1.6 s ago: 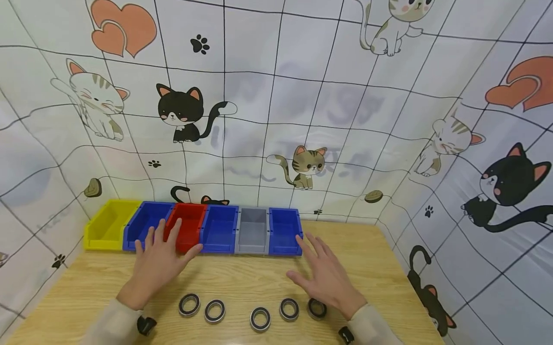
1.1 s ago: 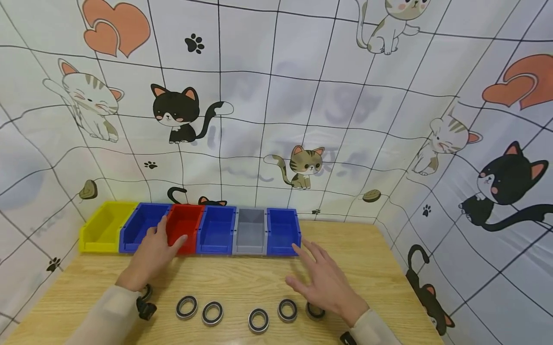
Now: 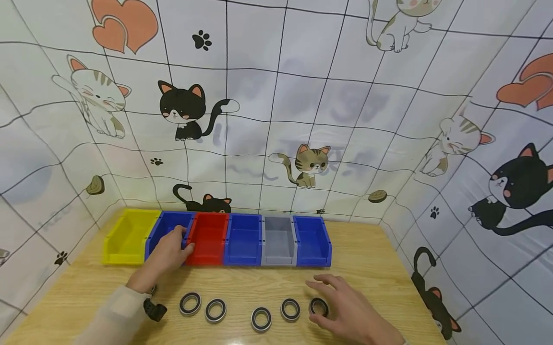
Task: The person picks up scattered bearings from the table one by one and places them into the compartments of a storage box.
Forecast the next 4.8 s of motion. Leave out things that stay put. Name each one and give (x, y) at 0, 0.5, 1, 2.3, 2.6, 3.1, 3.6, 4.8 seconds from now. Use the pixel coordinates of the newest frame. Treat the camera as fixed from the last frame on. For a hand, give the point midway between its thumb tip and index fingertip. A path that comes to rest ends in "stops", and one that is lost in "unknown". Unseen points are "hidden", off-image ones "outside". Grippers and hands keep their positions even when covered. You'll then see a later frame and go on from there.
multicolored six-compartment storage box: (225, 240) (242, 248) (252, 251) stops
black and silver ring bearing: (319, 308) (319, 308) (319, 308) (324, 298) (333, 283) (345, 256) (337, 254) (335, 256)
left hand: (193, 239) (210, 246) (222, 237) stops
right hand: (310, 301) (311, 314) (311, 319) (319, 305) (328, 287) (341, 259) (337, 257) (335, 259)

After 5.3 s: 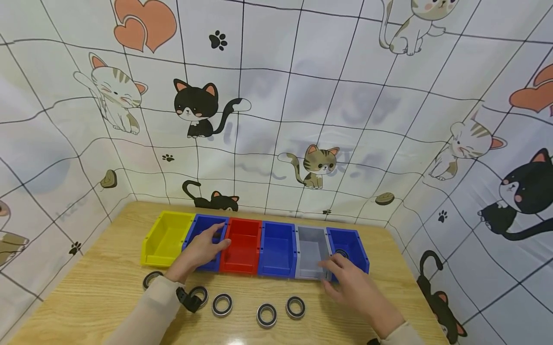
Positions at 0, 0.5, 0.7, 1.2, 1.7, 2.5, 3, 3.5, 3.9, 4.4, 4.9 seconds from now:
black and silver ring bearing: (295, 307) (295, 307) (295, 307) (295, 307) (295, 307) (296, 307) (303, 296) (311, 279) (314, 262) (310, 252) (308, 252)
right hand: (323, 274) (302, 295) (295, 302) (291, 313) (290, 313) (293, 313) (300, 299) (308, 281) (311, 265) (308, 254) (307, 255)

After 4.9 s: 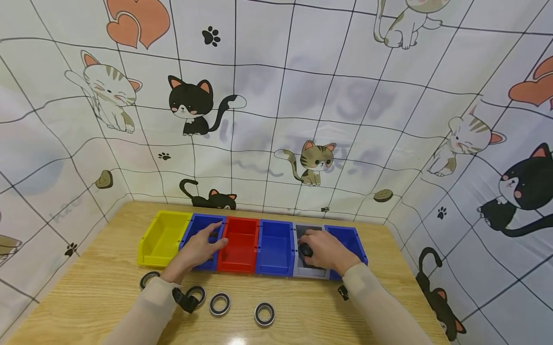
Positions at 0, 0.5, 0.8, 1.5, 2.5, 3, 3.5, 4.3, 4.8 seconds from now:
right hand: (305, 253) (305, 252) (306, 251) (307, 250) (287, 291) (268, 314) (254, 326) stops

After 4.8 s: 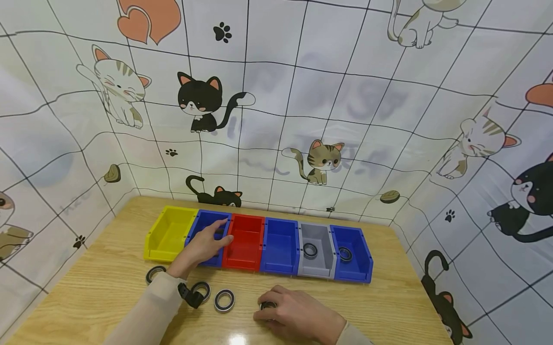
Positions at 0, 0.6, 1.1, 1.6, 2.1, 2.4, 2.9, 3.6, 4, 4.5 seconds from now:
black and silver ring bearing: (268, 310) (271, 295) (275, 280) (279, 258) (278, 249) stops
right hand: (263, 325) (267, 310) (271, 289) (275, 265) (276, 255) stops

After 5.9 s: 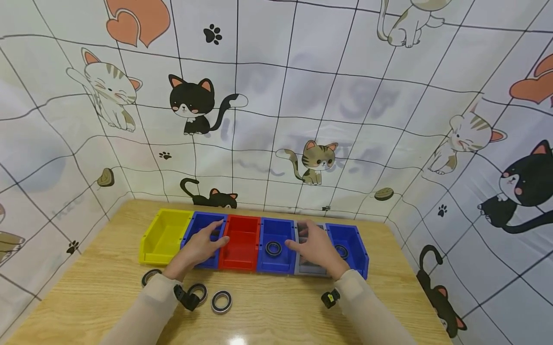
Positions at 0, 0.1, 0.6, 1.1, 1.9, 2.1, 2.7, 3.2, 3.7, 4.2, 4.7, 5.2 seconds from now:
black and silver ring bearing: (221, 302) (221, 302) (221, 302) (221, 302) (221, 302) (221, 302) (222, 302) (222, 302) (223, 300) (229, 280) (238, 255) (246, 246)
left hand: (229, 230) (229, 229) (229, 230) (230, 231) (233, 271) (238, 291) (231, 308) (230, 309) (232, 306) (239, 286) (245, 259) (250, 249)

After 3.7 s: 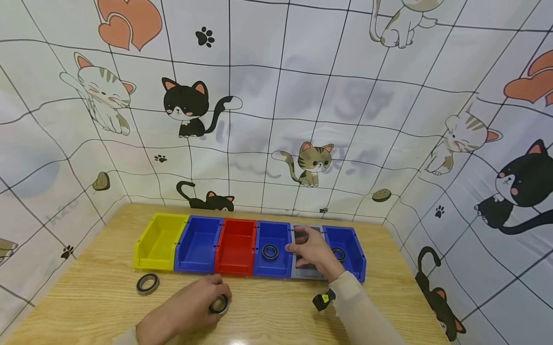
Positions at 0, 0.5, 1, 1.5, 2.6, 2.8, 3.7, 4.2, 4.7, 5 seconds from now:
black and silver ring bearing: (219, 304) (225, 284) (234, 259) (242, 249) (244, 250) (239, 248) stops
left hand: (228, 311) (234, 289) (242, 263) (246, 252) (248, 250) (247, 251) (219, 283) (207, 305) stops

